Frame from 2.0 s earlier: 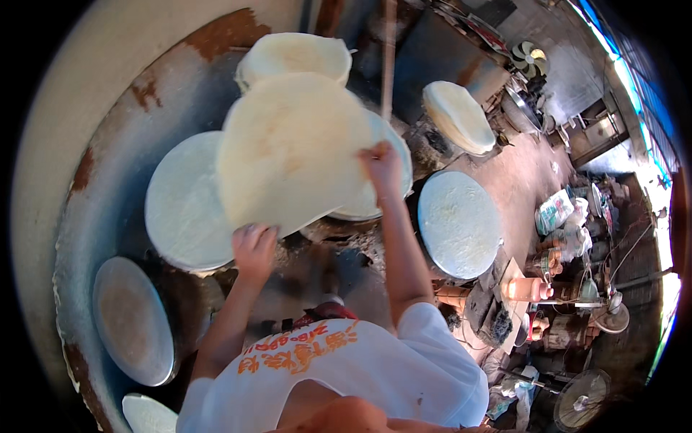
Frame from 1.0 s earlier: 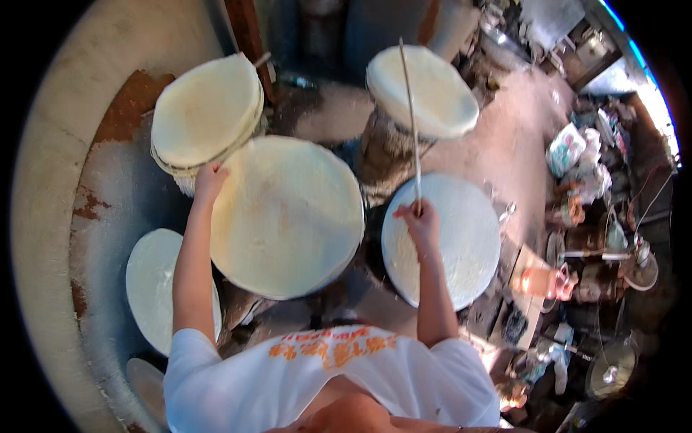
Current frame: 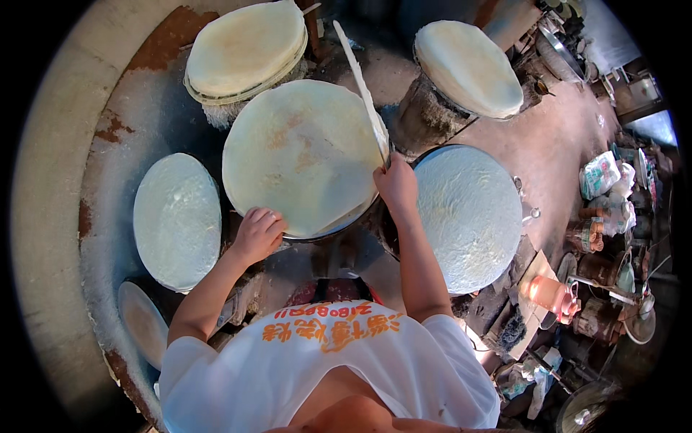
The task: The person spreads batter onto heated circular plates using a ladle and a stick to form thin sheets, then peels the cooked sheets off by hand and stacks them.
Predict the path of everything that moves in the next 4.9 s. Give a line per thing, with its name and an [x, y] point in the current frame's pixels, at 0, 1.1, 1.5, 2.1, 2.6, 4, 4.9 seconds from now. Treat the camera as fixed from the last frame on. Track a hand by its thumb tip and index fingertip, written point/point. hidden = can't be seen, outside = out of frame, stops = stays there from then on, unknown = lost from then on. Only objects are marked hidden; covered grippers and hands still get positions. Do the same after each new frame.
long flat spreading stick: [364, 95] [452, 158] [452, 146] [403, 101] [378, 91] [217, 431] [184, 420]
thin round cooked sheet: [305, 158] [312, 109] [280, 25] [251, 46] [251, 47] hidden hidden
thin round cooked sheet: [183, 400] [183, 400] [183, 400] [183, 400] [183, 400] [183, 400] [195, 413]
left hand: [279, 235]/[284, 227] [257, 115]/[248, 115] outside [199, 74]/[193, 76] [196, 67]/[179, 65] outside [226, 427]/[219, 428]
right hand: [380, 168]/[391, 166] [425, 209]/[432, 222] [422, 196]/[430, 207] [384, 175]/[393, 185] [370, 169]/[382, 181] [213, 405]/[207, 407] [187, 403]/[182, 401]

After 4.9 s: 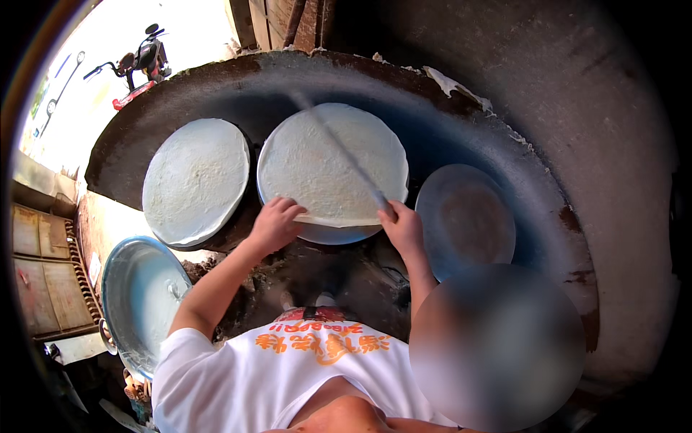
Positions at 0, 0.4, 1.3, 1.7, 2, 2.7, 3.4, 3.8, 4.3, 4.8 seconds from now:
long flat spreading stick: [346, 155] [211, 235] [189, 294] [162, 309] [63, 310] [176, 324] [475, 314] [483, 286] [494, 279] [501, 265]
metal ladle: [177, 292] [184, 294] [189, 286] [132, 301] hidden [105, 332] [510, 298] [516, 263] [487, 225] [473, 215]
left hand: [297, 226]/[301, 212] [190, 289]/[172, 298] [193, 285]/[192, 279] [136, 293]/[139, 308] unknown
right hand: [380, 214]/[384, 203] [275, 281]/[271, 260] [207, 307]/[205, 297] [184, 330]/[181, 315] [88, 331]/[72, 310] [204, 361]/[192, 346] [446, 332]/[459, 324] [456, 307]/[472, 299] [458, 309]/[474, 300] [470, 299]/[483, 290]

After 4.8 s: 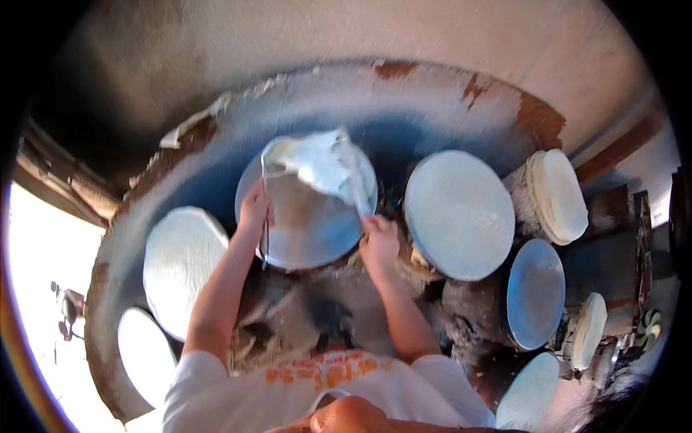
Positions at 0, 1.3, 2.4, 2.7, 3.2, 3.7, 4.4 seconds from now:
long flat spreading stick: [356, 184] [302, 192] [304, 184] [316, 179] [355, 221] [307, 269] [356, 214]
metal ladle: [265, 197] [246, 234] [226, 261] [264, 283] [291, 274] [191, 299] [249, 270]
left hand: [272, 194]/[268, 175] [251, 236]/[233, 226] [244, 266]/[217, 260] [287, 304]/[261, 293] [304, 291]/[281, 265] [201, 315]/[186, 280] [263, 288]/[245, 254]
right hand: [366, 237]/[366, 219] [348, 201]/[337, 196] [342, 175]/[325, 176] [362, 168]/[346, 168] [414, 238]/[408, 234] [306, 294]/[312, 280] [372, 258]/[374, 245]

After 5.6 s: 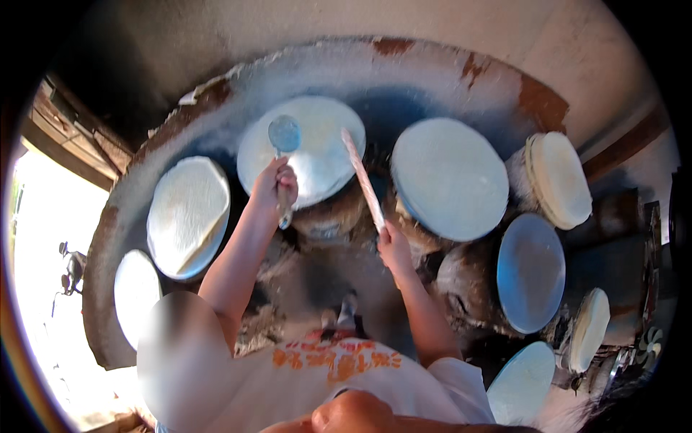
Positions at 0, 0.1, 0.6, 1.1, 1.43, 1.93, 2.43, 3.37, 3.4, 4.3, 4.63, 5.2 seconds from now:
long flat spreading stick: [364, 184] [329, 216] [316, 193] [419, 303] [531, 331] [542, 322] [546, 294] [550, 275] [548, 271] [529, 267] [525, 271] [525, 297]
metal ladle: [283, 168] [281, 194] [253, 191] [395, 251] [565, 301] [553, 298] [545, 261] [518, 235] [516, 234] [502, 281] [494, 304] [490, 298]
left hand: [283, 158]/[280, 166] [287, 188]/[285, 193] [247, 190]/[249, 217] [378, 280]/[395, 230] [567, 290]/[559, 298] [555, 300]/[554, 297] [548, 269]/[551, 258] [515, 243]/[522, 227] [515, 244]/[521, 227] [483, 307]/[493, 286] [476, 324]/[490, 305] [489, 314]/[490, 291]
right hand: [379, 232]/[380, 223] [341, 242]/[339, 236] [348, 229]/[348, 216] [413, 329]/[418, 311] [509, 349]/[515, 339] [505, 334]/[520, 331] [514, 321]/[523, 315] [532, 315]/[537, 304] [532, 311]/[536, 299] [536, 306]/[537, 295] [541, 305]/[541, 295] [531, 337]/[533, 325]

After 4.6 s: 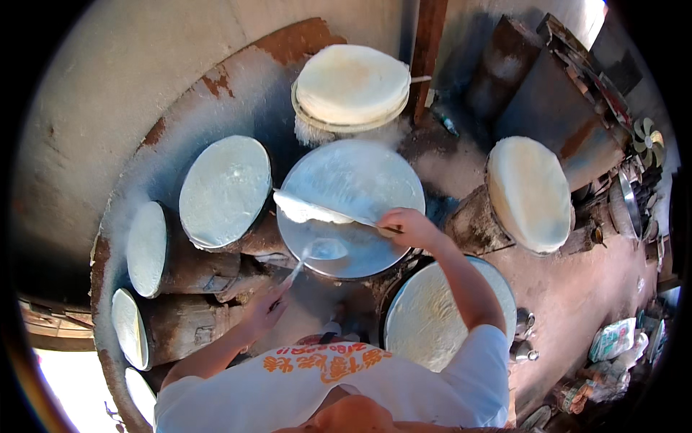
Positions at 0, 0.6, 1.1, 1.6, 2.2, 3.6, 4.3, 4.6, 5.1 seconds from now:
long flat spreading stick: [335, 212] [362, 235] [350, 248] [331, 257] [349, 274] [347, 275] [217, 351] [170, 365] [138, 348]
metal ladle: [297, 271] [280, 271] [207, 231] [175, 241] [221, 250] [327, 285] [148, 418] outside [199, 430]
left hand: [285, 300]/[289, 275] [286, 285]/[282, 262] [211, 239]/[224, 219] [184, 241]/[191, 223] [233, 262]/[238, 228] [330, 271]/[322, 279] [164, 432]/outside outside [155, 375]/[144, 372]
right hand: [399, 229]/[387, 219] [416, 271]/[404, 257] [341, 311]/[349, 295] [311, 278]/[324, 270] [350, 302]/[354, 291] [355, 316]/[363, 301] [263, 362]/[253, 351] [198, 373]/[196, 369] [147, 325]/[142, 324]

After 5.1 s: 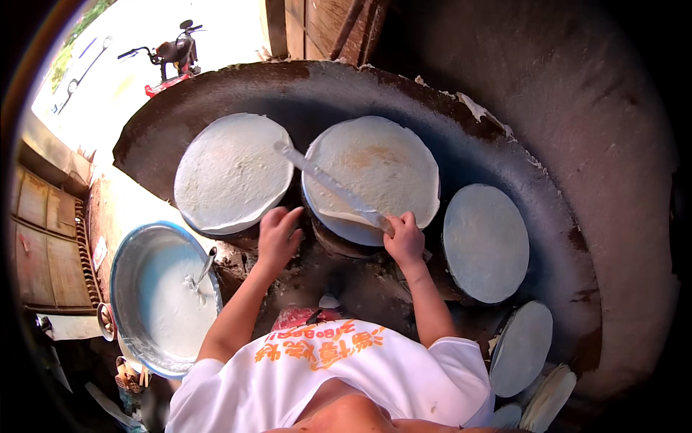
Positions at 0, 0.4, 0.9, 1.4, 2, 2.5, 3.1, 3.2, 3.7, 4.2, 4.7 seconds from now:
long flat spreading stick: [335, 188] [337, 183] [360, 132] [478, 183] [281, 111] [306, 124] [341, 137] [339, 133] [317, 115] [305, 112] [492, 240]
thin round cooked sheet: [372, 170] [376, 169] [385, 151] [385, 142] [241, 171] [238, 172] [242, 145] [241, 140] [245, 115] [254, 189] [389, 279]
left hand: [297, 233]/[297, 211] [332, 212]/[332, 207] [350, 167]/[349, 161] [353, 125]/[362, 115] [216, 236]/[213, 213] [213, 230]/[214, 224] [187, 162]/[185, 157] [186, 146]/[183, 142] [208, 79]/[207, 74] [237, 253]/[241, 244] [404, 202]/[402, 201]
right hand: [389, 231]/[389, 220] [397, 224]/[398, 220] [425, 185]/[425, 179] [461, 200]/[448, 210] [290, 163]/[299, 162] [309, 182]/[318, 186] [337, 192]/[346, 197] [336, 187]/[346, 193] [311, 158]/[316, 167] [302, 159]/[314, 162] [459, 344]/[470, 341]

